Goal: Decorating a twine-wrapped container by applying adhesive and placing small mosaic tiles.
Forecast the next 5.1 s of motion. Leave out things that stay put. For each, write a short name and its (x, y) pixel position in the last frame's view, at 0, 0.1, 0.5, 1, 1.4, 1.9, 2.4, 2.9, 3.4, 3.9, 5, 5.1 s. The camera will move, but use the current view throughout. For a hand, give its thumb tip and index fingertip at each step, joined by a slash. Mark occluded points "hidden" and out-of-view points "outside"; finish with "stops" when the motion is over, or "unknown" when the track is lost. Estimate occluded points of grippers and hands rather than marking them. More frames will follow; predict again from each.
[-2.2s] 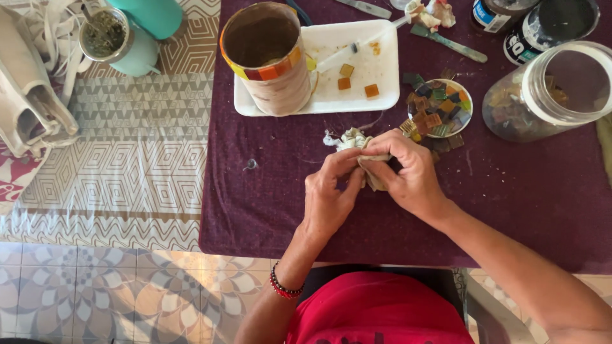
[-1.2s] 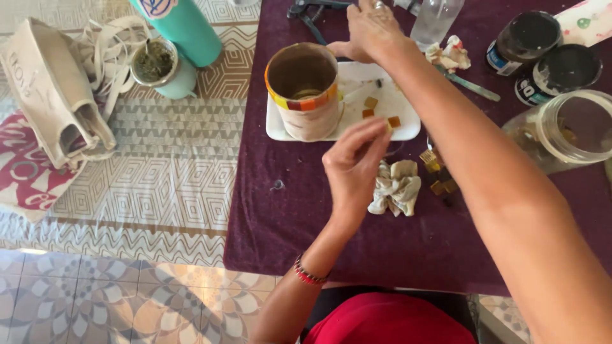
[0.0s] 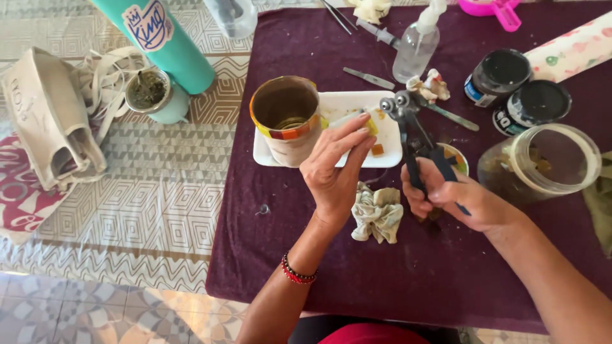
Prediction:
blue-handled tile nippers: (417, 143) (420, 148) (417, 161) (412, 160) stops
left hand: (377, 136)/(370, 128) (378, 136)/(373, 129) (383, 136)/(380, 131) (381, 135)/(380, 131) (378, 134)/(378, 130) (379, 135)/(380, 129) (379, 136)/(380, 130) (380, 136)/(381, 130) stops
right hand: (433, 202)/(399, 181) (432, 208)/(398, 186) (429, 232)/(401, 211) (426, 219)/(402, 205) (421, 215)/(406, 204) (425, 215)/(402, 202) (421, 213)/(402, 201) (426, 212)/(401, 202) (420, 208)/(400, 200) (423, 208)/(396, 199) stops

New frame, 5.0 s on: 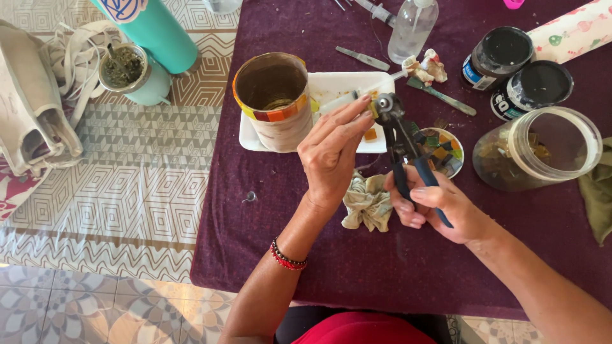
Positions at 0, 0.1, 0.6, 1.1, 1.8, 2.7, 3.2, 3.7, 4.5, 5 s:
blue-handled tile nippers: (403, 144) (403, 144) (403, 145) (403, 145) (403, 145) (414, 136) (408, 137) (408, 137) (405, 148) (403, 147)
left hand: (370, 122)/(376, 115) (370, 122)/(376, 115) (370, 122)/(376, 116) (369, 122)/(376, 116) (369, 123)/(378, 118) (357, 118)/(359, 106) (364, 120)/(357, 96) (366, 121)/(357, 94) (367, 118)/(352, 96) (368, 117)/(352, 97)
right hand: (411, 196)/(386, 188) (413, 195)/(385, 187) (409, 195)/(384, 187) (406, 193)/(389, 190) (411, 192)/(385, 187) (422, 183)/(393, 176) (420, 183)/(391, 177) (419, 184)/(391, 179) (417, 196)/(384, 187) (414, 195)/(384, 186)

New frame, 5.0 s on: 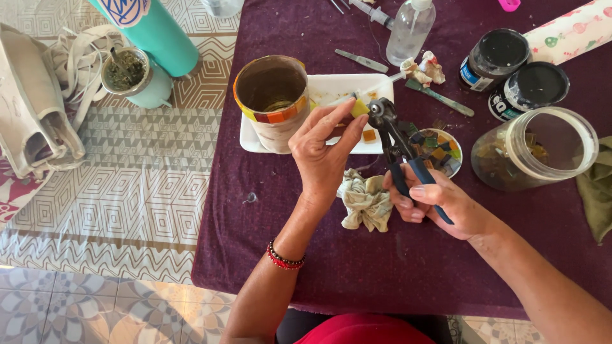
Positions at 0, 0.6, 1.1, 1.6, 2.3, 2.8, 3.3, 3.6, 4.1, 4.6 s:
left hand: (365, 117)/(350, 98) (355, 114)/(349, 107) (366, 118)/(359, 105) (363, 117)/(356, 107) (367, 124)/(361, 112) (365, 122)/(359, 110) stops

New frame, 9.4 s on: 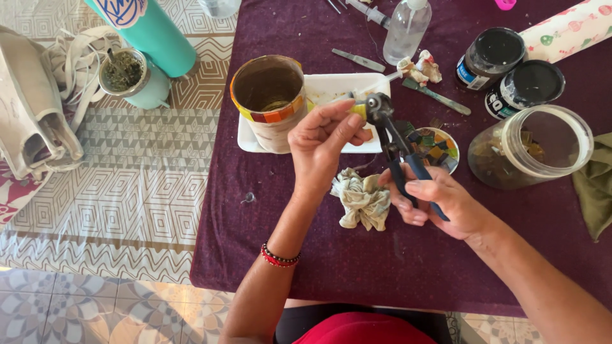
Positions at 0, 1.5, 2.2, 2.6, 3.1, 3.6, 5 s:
yellow mosaic tile: (359, 111) (328, 119) (342, 115) (356, 125) (382, 134) (386, 137) (389, 134)
blue-handled tile nippers: (395, 142) (319, 54) (300, 42) (314, 42) stops
left hand: (359, 120)/(350, 99) (335, 122)/(326, 124) (346, 126)/(325, 96) (352, 127)/(353, 126) (373, 132)/(380, 129) (378, 141)/(382, 134) (380, 139)/(386, 133)
right hand: (408, 187)/(382, 180) (330, 84)/(341, 52) (313, 70)/(322, 33) (324, 54)/(322, 32) (375, 146)/(385, 130) (384, 142)/(391, 133) (390, 139)/(393, 127)

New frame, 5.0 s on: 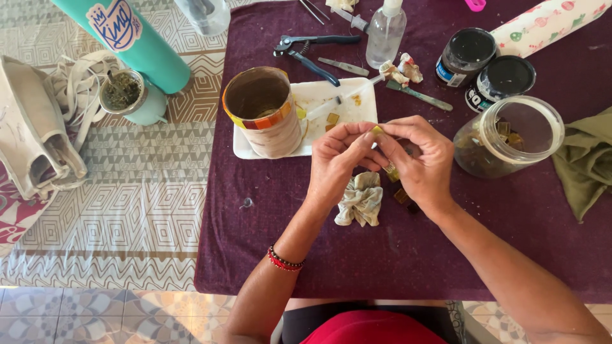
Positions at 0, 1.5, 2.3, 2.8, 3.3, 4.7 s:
twine-wrapped container with mosaic rim: (261, 112) (298, 104) (271, 113) (272, 112) (318, 123) (329, 133)
yellow mosaic tile: (377, 130) (388, 121) (343, 131) (330, 64) (361, 95) (333, 109)
white foam tray: (308, 118) (345, 106) (319, 126) (319, 128) (264, 126) (264, 126)
left hand: (369, 136)/(375, 129) (339, 144)/(256, 115) (312, 132)/(227, 128) (304, 135)/(225, 128) (338, 157)/(283, 121) (345, 166)/(295, 122)
right hand: (377, 134)/(379, 123) (385, 129)/(394, 111) (344, 135)/(339, 122) (332, 67)/(334, 66) (362, 99)/(366, 83) (335, 114)/(333, 98)

